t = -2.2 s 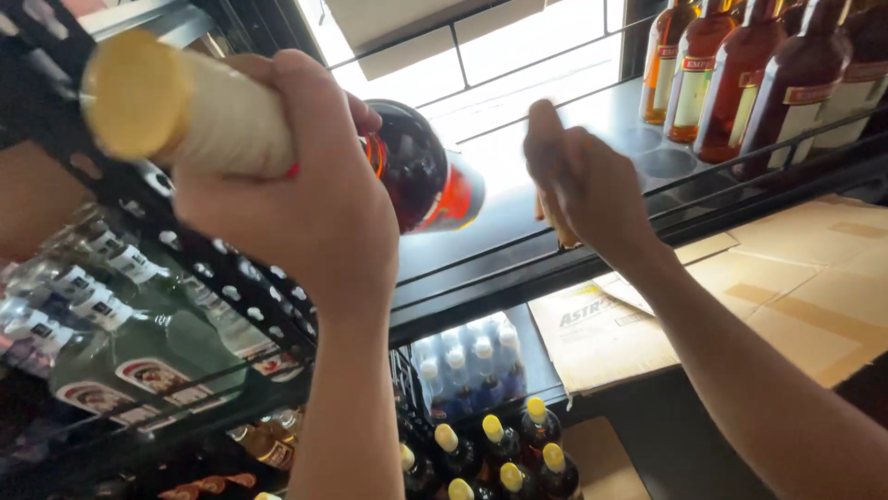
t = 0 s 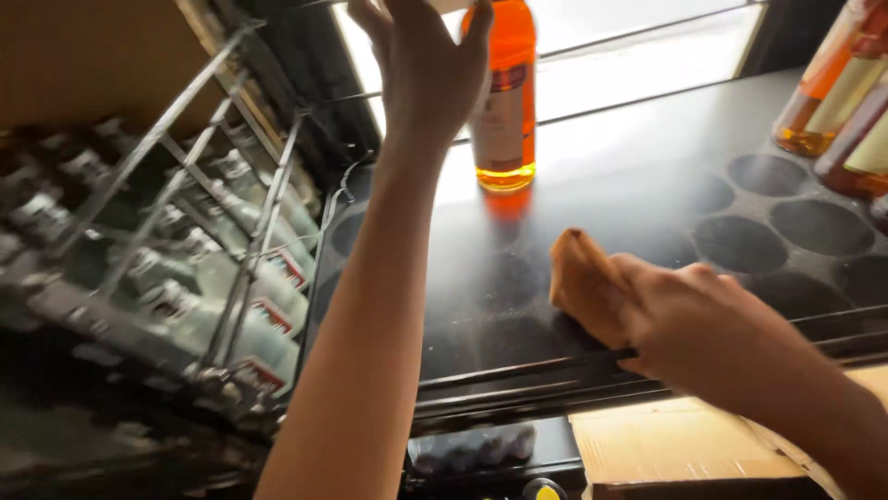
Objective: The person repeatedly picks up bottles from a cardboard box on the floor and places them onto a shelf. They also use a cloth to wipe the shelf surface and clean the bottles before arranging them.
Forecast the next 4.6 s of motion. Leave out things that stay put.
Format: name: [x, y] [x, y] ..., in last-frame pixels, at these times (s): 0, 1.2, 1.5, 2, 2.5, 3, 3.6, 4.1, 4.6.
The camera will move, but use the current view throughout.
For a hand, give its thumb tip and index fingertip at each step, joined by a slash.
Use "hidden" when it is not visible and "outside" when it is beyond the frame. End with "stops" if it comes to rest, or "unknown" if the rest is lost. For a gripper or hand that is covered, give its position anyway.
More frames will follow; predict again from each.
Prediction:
orange cleaning cloth: [586, 285] [309, 212] [396, 371] [690, 310] [559, 306] [413, 248] [318, 225] [582, 177] [552, 133]
right hand: [614, 333]/[611, 268] [353, 286]/[330, 275] [440, 397]/[418, 409] [666, 298]/[640, 286] [555, 287]/[541, 272] [446, 280]/[428, 245] [343, 255]/[338, 219] [600, 197]/[605, 167] [568, 143]/[566, 124]

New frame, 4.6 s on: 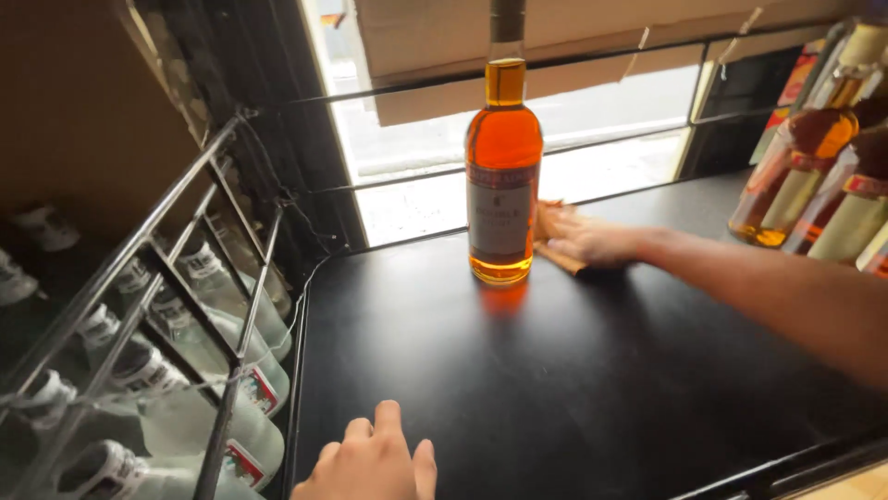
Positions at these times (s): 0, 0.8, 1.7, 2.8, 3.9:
amber brandy bottle with gold cap: [502, 164] [502, 164] [311, 195] hidden hidden
orange cleaning cloth: [558, 239] [649, 377] stops
left hand: [425, 459]/[387, 423] [433, 445]/[396, 438] [433, 459]/[395, 444] outside outside
right hand: [558, 245]/[550, 227] [528, 232]/[575, 182] [308, 258]/[346, 192] outside unknown

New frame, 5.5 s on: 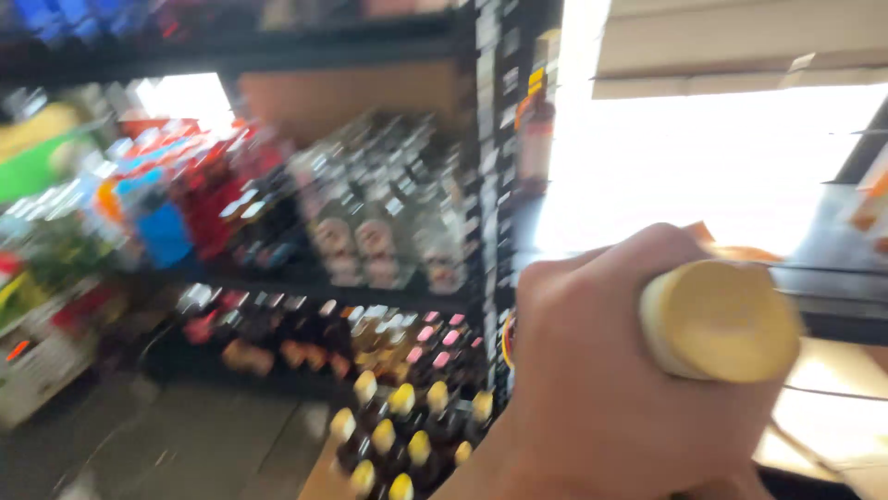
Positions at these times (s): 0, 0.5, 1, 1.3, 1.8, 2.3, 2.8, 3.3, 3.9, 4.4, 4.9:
amber brandy bottle with gold cap: [610, 333] [695, 136] [598, 132] [571, 143] [541, 131] [539, 127] [533, 131] stops
orange cleaning cloth: [728, 250] [728, 250] [728, 250] [728, 250] [728, 250] [728, 250] [728, 250] [683, 252] [599, 160] [551, 109] [569, 213]
left hand: [757, 324]/[698, 315] [775, 66]/[751, 59] [638, 112]/[588, 80] [595, 155]/[540, 131] [561, 139]/[521, 119] [553, 138]/[527, 118] [560, 139]/[547, 107] [597, 220]/[583, 200] [557, 158]/[506, 133] [544, 146]/[511, 137] [538, 160]/[507, 134]

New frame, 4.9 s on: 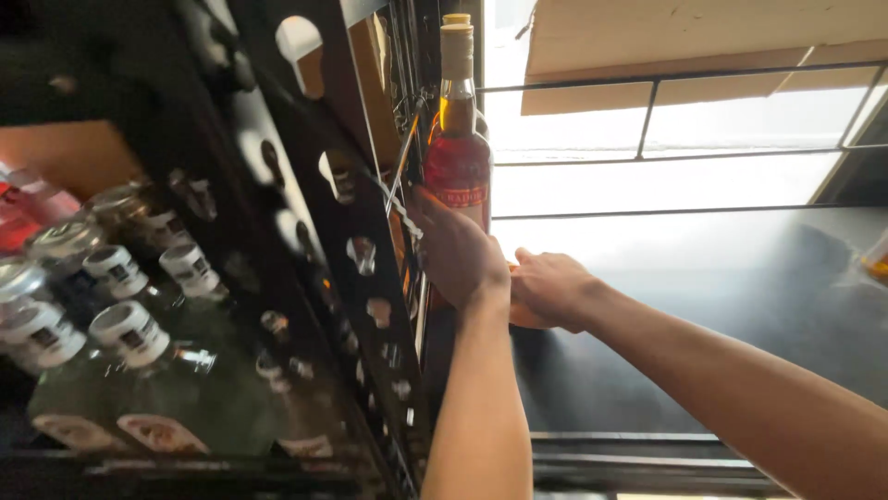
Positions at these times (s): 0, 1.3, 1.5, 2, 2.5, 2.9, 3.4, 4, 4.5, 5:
amber brandy bottle with gold cap: hidden outside outside outside hidden outside hidden hidden [739, 271] [613, 246]
orange cleaning cloth: [524, 303] hidden hidden hidden outside outside outside outside [761, 269] [669, 208]
left hand: [468, 226]/[413, 187] outside outside outside unknown

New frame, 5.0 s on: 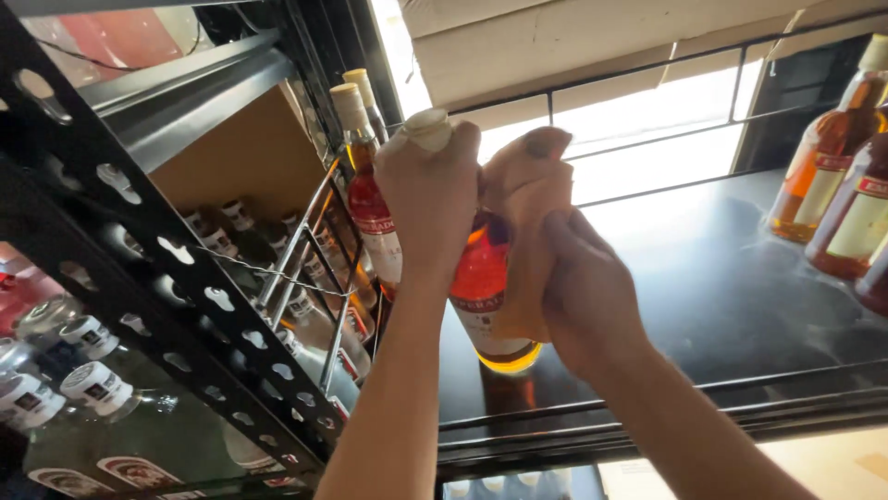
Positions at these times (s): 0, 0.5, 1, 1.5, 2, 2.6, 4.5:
amber brandy bottle with gold cap: [481, 271] [505, 267] [500, 258] [457, 252] [380, 257] [369, 255] hidden
orange cleaning cloth: [531, 229] [438, 109] [489, 169] [504, 281] [488, 326] [518, 316] hidden
left hand: [466, 128]/[464, 147] [512, 186]/[485, 180] [542, 287]/[456, 205] [477, 295]/[406, 213] [422, 307]/[326, 268] [393, 311]/[324, 277] outside
right hand: [565, 211]/[527, 196] [449, 80]/[456, 101] [496, 208]/[507, 177] [499, 308]/[495, 315] [497, 354]/[511, 343] [521, 369]/[519, 352] unknown

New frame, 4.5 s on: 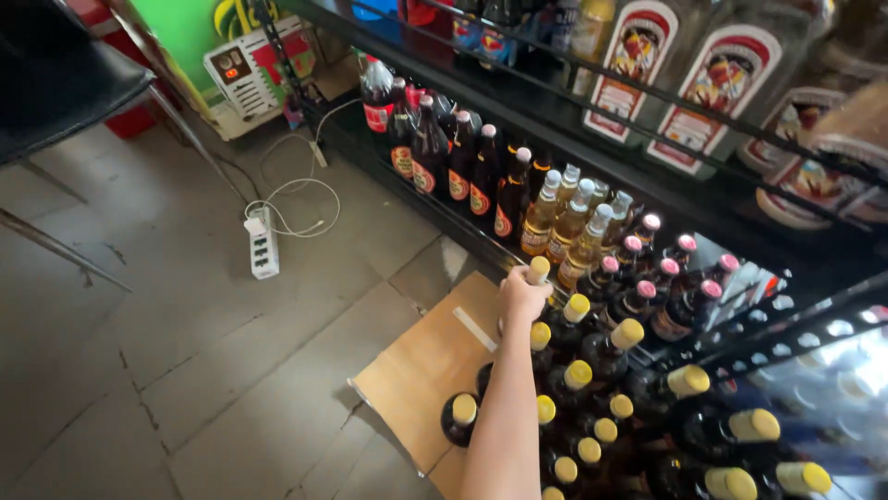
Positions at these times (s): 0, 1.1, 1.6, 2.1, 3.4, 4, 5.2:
amber brandy bottle with gold cap: [526, 303] [495, 275] hidden hidden outside outside hidden
left hand: [554, 289]/[530, 272] [531, 231]/[507, 225] unknown

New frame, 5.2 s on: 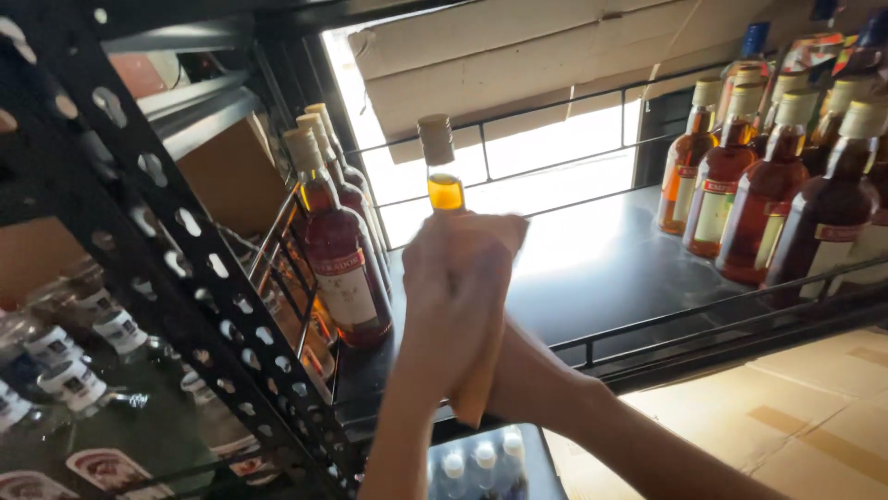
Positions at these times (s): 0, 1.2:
orange cleaning cloth: [483, 312] [445, 296]
left hand: [475, 244]/[427, 216] [425, 196]/[452, 211]
right hand: [456, 363]/[453, 345] [441, 160]/[448, 170]

